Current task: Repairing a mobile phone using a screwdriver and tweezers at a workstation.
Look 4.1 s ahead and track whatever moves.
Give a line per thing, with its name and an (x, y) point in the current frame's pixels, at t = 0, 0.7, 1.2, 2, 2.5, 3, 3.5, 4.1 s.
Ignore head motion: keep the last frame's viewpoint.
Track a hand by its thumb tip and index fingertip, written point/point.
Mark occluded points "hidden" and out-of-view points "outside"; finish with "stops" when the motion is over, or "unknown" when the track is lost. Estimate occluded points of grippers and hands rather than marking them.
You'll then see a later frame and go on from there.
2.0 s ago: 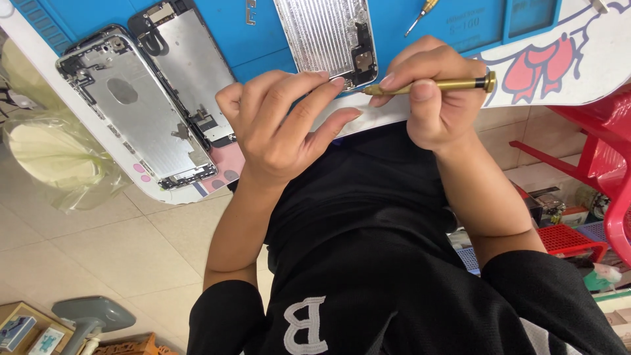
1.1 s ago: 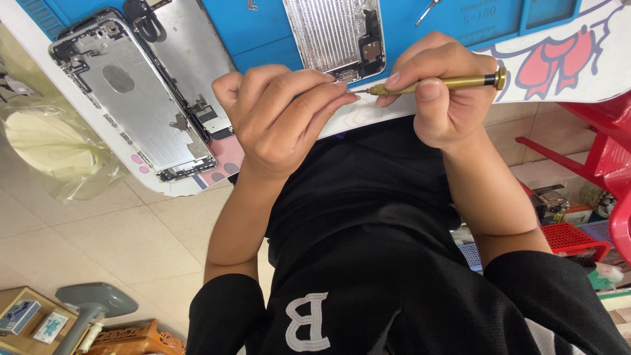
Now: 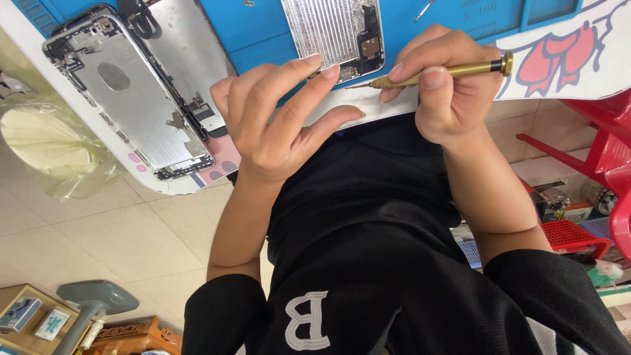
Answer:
gold screwdriver with black band: (436, 75) (482, 37) (452, 71) (412, 77) (415, 64) (404, 77) (411, 82) (395, 82)
left hand: (364, 114)/(331, 71) (343, 92)/(361, 65) (344, 93)/(366, 62) (347, 92)/(366, 65) (340, 99)/(361, 74) stops
right hand: (428, 71)/(402, 67) (455, 41)/(455, 32) (411, 64)/(423, 55) (386, 77)/(396, 71) (397, 77)/(415, 64) (423, 87)/(409, 54) (428, 88)/(427, 62) (404, 90)/(435, 85)

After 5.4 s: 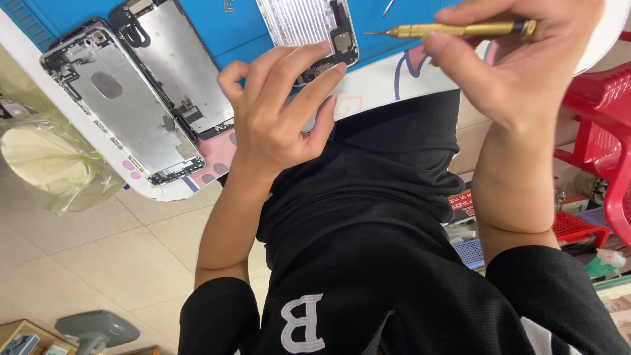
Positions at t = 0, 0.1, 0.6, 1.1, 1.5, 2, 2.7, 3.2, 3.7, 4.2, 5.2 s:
gold screwdriver with black band: (456, 31) (443, 40) (455, 39) (449, 37) (437, 40) (390, 72) (402, 44) (401, 46) (407, 47) (408, 50) (415, 39)
left hand: (327, 94)/(340, 66) (326, 85)/(333, 60) (317, 77)/(334, 48) (319, 83)/(314, 48) (330, 85)/(333, 52) (329, 77)/(316, 45) (323, 75)/(310, 46) (329, 76)/(311, 58) (327, 75)/(319, 66) (328, 72)/(318, 66) (328, 79)/(320, 58)
right hand: (449, 44)/(456, 31) (429, 48)/(437, 33) (440, 34)/(452, 24) (433, 35)/(444, 26) (419, 38)/(431, 29) (369, 60)/(374, 54) (385, 41)/(397, 35) (389, 41)/(398, 36) (397, 45)/(403, 38) (395, 47)/(403, 41) (401, 36)/(403, 30)

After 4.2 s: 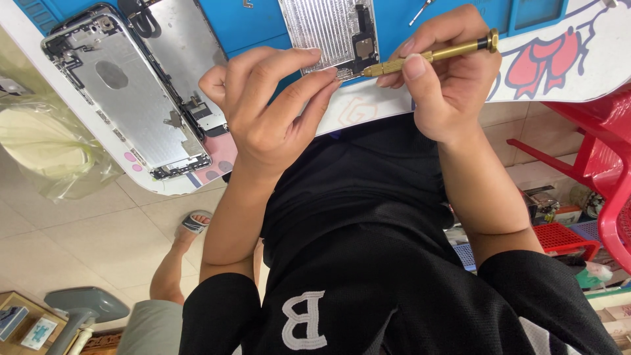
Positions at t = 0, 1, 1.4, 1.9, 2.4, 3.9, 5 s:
gold screwdriver with black band: (426, 58) (435, 48) (432, 61) (415, 70) (412, 73) (372, 73) hidden
left hand: (340, 76)/(330, 71) (339, 82)/(333, 62) (333, 78)/(337, 59) (337, 81)/(335, 60) (339, 79)/(336, 57) (332, 89)/(332, 67) (330, 83)/(331, 62)
right hand: (413, 54)/(421, 47) (421, 44)/(422, 37) (404, 66)/(405, 49) (381, 72)/(386, 56) (375, 73)/(387, 56) (385, 83)/(429, 77) (359, 74)/(386, 75)

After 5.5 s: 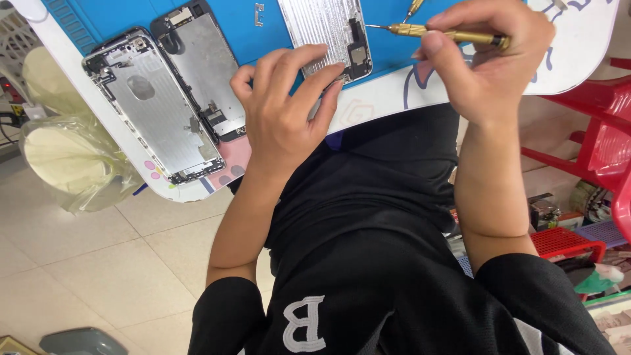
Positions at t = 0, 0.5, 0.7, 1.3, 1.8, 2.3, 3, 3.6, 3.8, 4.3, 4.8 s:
gold screwdriver with black band: (444, 35) (424, 40) (419, 45) (413, 43) (407, 41) (397, 59) (390, 65) (399, 71) (401, 71) (432, 44) (433, 42)
left hand: (339, 82)/(337, 68) (352, 60)/(351, 52) (357, 63)/(353, 53) (338, 49)/(332, 44) (313, 59)/(312, 48) (305, 74)/(308, 50) (318, 73)/(313, 47) (345, 76)/(333, 56) (343, 73)/(335, 61) (346, 77)/(334, 68) (349, 78)/(335, 68)
right hand: (436, 32)/(440, 29) (418, 35)/(427, 32) (410, 39)/(420, 35) (408, 40)/(414, 37) (405, 41)/(409, 36) (389, 57)/(397, 54) (383, 62)/(387, 58) (390, 66)/(400, 59) (391, 67)/(402, 60) (431, 44)/(436, 37) (438, 36)/(437, 30)

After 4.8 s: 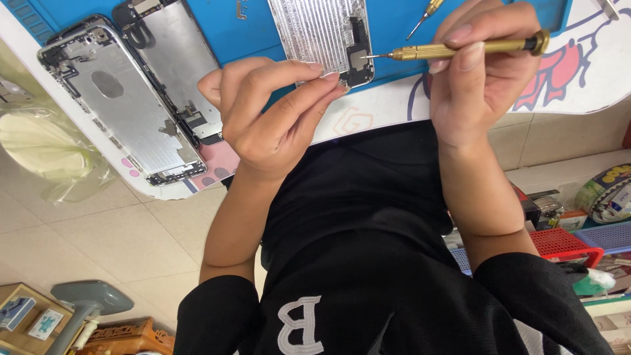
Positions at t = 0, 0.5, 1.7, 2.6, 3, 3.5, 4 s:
gold screwdriver with black band: (461, 49) (465, 46) (468, 51) (452, 56) (445, 56) (448, 50) (442, 51)
left hand: (350, 88)/(332, 77) (349, 83)/(334, 70) (353, 81)/(338, 74) (327, 64)/(316, 55) (312, 79)/(309, 62) (194, 81)/(182, 67) (149, 60)/(127, 49)
right hand: (469, 44)/(469, 33) (478, 41)/(469, 33) (480, 53)/(462, 38) (459, 60)/(446, 44) (452, 56)/(439, 41) (460, 46)/(444, 36) (453, 47)/(439, 45)

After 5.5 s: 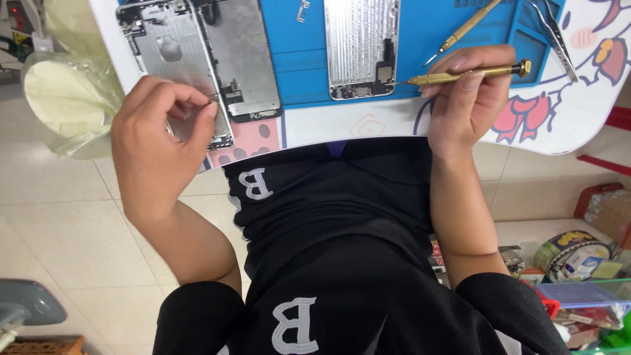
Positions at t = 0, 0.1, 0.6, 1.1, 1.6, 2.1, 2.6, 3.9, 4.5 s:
gold screwdriver with black band: (465, 75) (473, 74) (477, 75) (472, 75) (466, 81) (468, 85) (477, 93) (483, 70) (445, 74)
small metal phone part with thin wire: (212, 100) (206, 97) (269, 96) (338, 101) (335, 96) (339, 96) (348, 98) (367, 116) (362, 120)
left hand: (209, 110)/(197, 108) (204, 104)/(191, 104) (272, 88)/(260, 98) (337, 96)/(332, 90) (331, 91)/(331, 81) (331, 90)/(338, 75) (346, 95)/(346, 77) (369, 119)/(368, 108) (375, 130)/(367, 116)
right hand: (474, 71)/(464, 66) (484, 70)/(471, 65) (490, 73)/(475, 67) (495, 73)/(467, 73) (490, 77)/(470, 75) (487, 80)/(470, 81) (493, 88)/(470, 94) (457, 101)/(460, 96) (387, 109)/(426, 110)

